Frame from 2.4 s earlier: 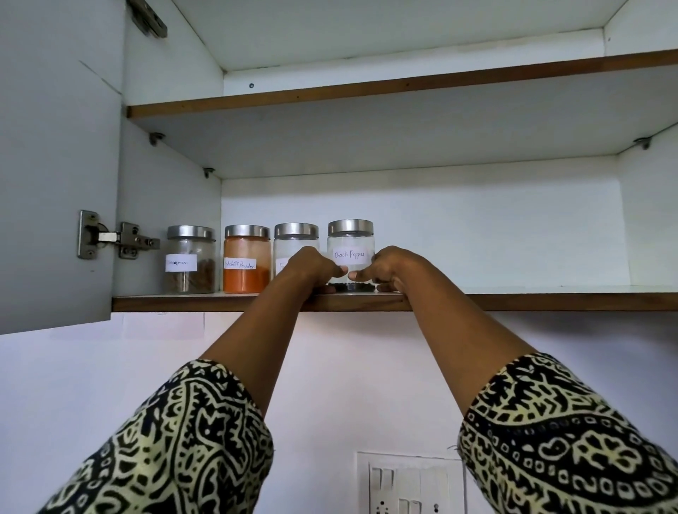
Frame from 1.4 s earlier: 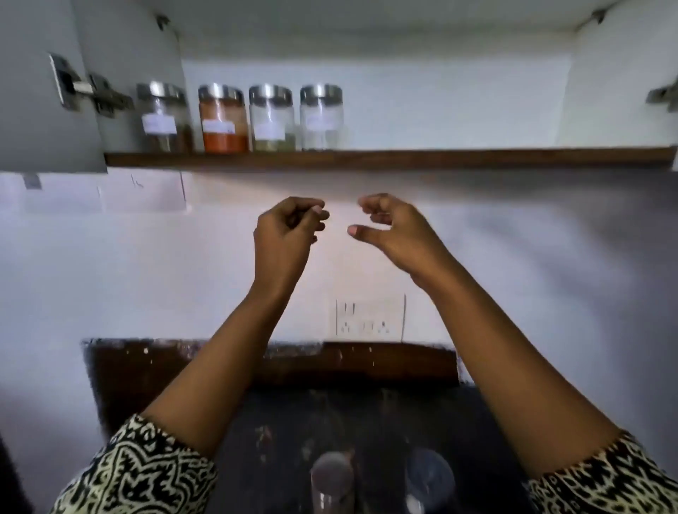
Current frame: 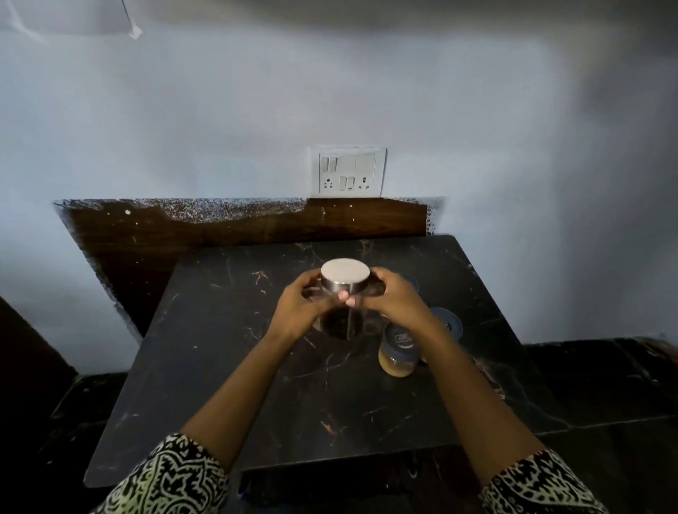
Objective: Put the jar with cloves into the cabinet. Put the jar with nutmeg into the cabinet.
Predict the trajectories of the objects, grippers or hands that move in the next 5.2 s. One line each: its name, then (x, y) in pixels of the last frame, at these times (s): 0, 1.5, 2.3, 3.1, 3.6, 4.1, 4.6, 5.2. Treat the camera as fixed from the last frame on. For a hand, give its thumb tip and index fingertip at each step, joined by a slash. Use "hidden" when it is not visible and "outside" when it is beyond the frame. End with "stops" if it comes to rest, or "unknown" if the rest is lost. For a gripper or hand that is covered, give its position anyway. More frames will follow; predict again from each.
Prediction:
steel-lidded cloves jar: (344, 298) outside outside outside outside outside outside outside
left hand: (347, 297)/(326, 271) outside outside outside outside outside outside (332, 272)/(328, 251)
right hand: (345, 303)/(358, 271) outside outside outside outside outside outside (344, 285)/(339, 274)

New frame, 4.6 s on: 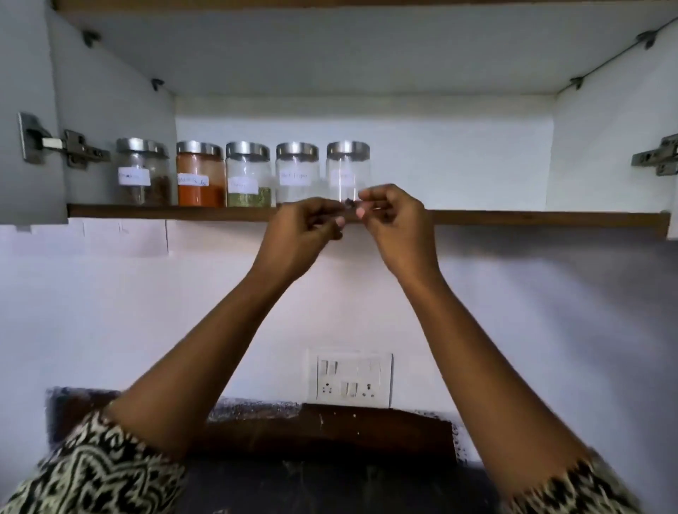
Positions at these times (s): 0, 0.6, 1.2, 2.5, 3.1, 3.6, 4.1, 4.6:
steel-lidded jar labeled cinnamon: hidden outside outside (322, 324) (329, 300) (339, 277) (400, 156) (406, 169)
left hand: (343, 220)/(346, 207) outside outside (326, 304)/(338, 293) (339, 298)/(351, 295) (338, 288)/(344, 260) (398, 179)/(389, 145) (404, 186)/(388, 189)
right hand: (358, 209)/(358, 196) outside outside (318, 360)/(353, 301) (314, 339)/(370, 271) (347, 320)/(378, 270) (397, 199)/(427, 163) (402, 201)/(417, 185)

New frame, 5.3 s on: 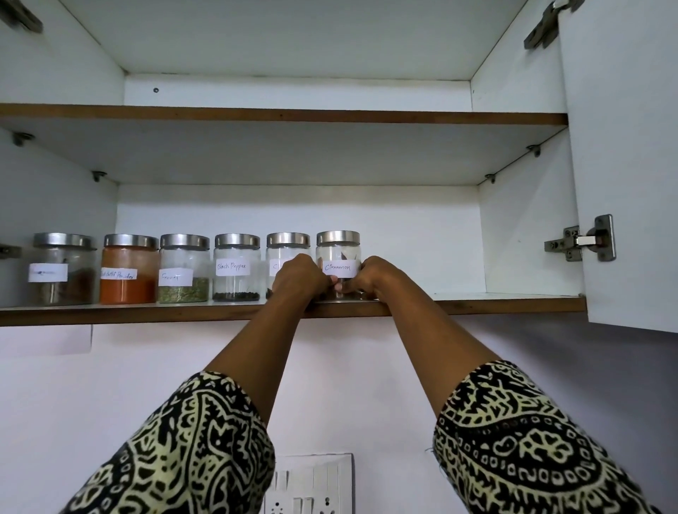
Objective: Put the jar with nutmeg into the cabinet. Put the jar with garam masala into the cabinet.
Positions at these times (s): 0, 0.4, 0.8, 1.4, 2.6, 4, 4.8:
gray-lidded garam masala jar: hidden hidden hidden outside outside (454, 500) (467, 453)
left hand: (335, 277)/(314, 279) (330, 284)/(314, 286) (339, 387)/(336, 360) outside outside (428, 492)/(438, 484) (436, 464)/(430, 427)
right hand: (331, 292)/(348, 285) (338, 290)/(362, 285) (358, 378)/(374, 335) outside outside outside/(458, 449) outside/(466, 438)

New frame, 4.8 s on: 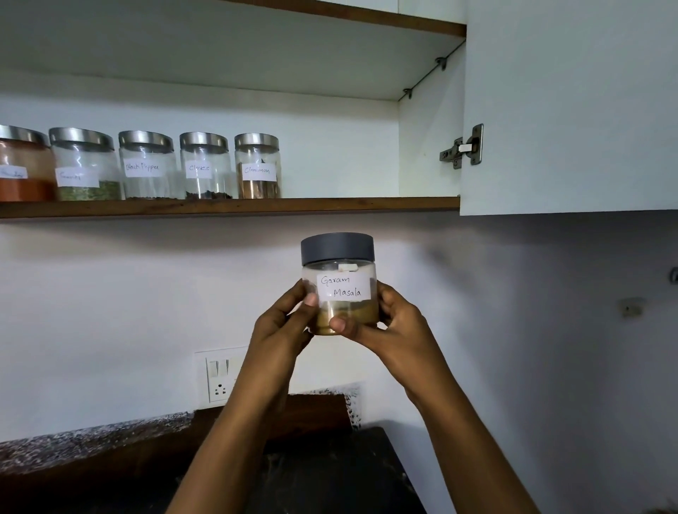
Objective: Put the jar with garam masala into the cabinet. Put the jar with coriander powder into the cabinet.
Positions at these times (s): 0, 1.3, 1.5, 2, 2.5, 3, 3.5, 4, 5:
gray-lidded garam masala jar: (340, 284) (325, 155) (319, 164) (314, 171) stops
gray-lidded coriander powder jar: outside outside outside outside outside outside outside outside (299, 488)
left hand: (320, 296)/(321, 278) (316, 168)/(311, 179) (313, 180)/(302, 189) (311, 184)/(294, 181) (299, 183)/(286, 178) (318, 230)/(313, 212) outside outside (371, 379)/(307, 318)
right hand: (328, 323)/(346, 282) (325, 175)/(337, 167) (320, 185)/(329, 179) (318, 188)/(326, 183) (314, 189)/(322, 189) (328, 222)/(338, 197) outside outside (331, 426)/(382, 312)

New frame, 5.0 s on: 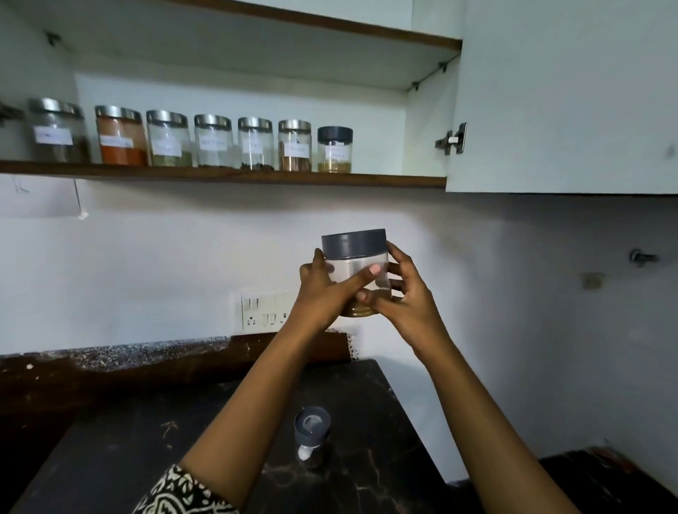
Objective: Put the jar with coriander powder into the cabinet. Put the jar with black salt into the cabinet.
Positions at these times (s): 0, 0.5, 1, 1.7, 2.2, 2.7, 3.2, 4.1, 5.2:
gray-lidded coriander powder jar: (357, 272) (369, 232) (385, 195) (394, 146) (382, 150) (377, 153) (378, 152) hidden hidden
gray-lidded jar of black spice: (311, 436) (311, 436) (311, 436) (311, 436) (311, 436) (311, 436) (311, 436) (311, 436) (315, 326)
left hand: (378, 263)/(343, 243) (381, 225)/(367, 222) (366, 196)/(365, 197) (393, 161)/(382, 148) (381, 163)/(368, 163) (375, 165)/(362, 161) (374, 165)/(364, 164) (320, 406)/(304, 387) (313, 333)/(303, 316)
right hand: (357, 288)/(385, 239) (369, 244)/(386, 220) (389, 206)/(396, 191) (397, 163)/(402, 148) (383, 167)/(388, 161) (379, 170)/(384, 167) (385, 169)/(392, 162) (337, 415)/(334, 394) (319, 334)/(324, 313)

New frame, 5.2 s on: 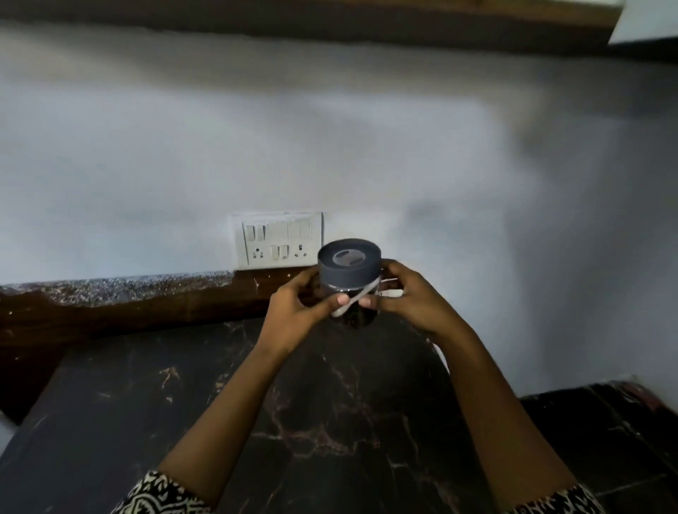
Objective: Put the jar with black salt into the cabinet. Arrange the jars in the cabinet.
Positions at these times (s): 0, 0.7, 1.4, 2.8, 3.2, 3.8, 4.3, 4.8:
gray-lidded jar of black spice: (350, 282) (411, 119) (435, 91) outside outside outside outside hidden
left hand: (348, 299)/(331, 267) (423, 111)/(395, 107) (423, 106)/(420, 102) outside outside outside outside outside
right hand: (357, 300)/(364, 262) (408, 153)/(450, 92) (424, 135)/(444, 85) outside outside outside outside outside

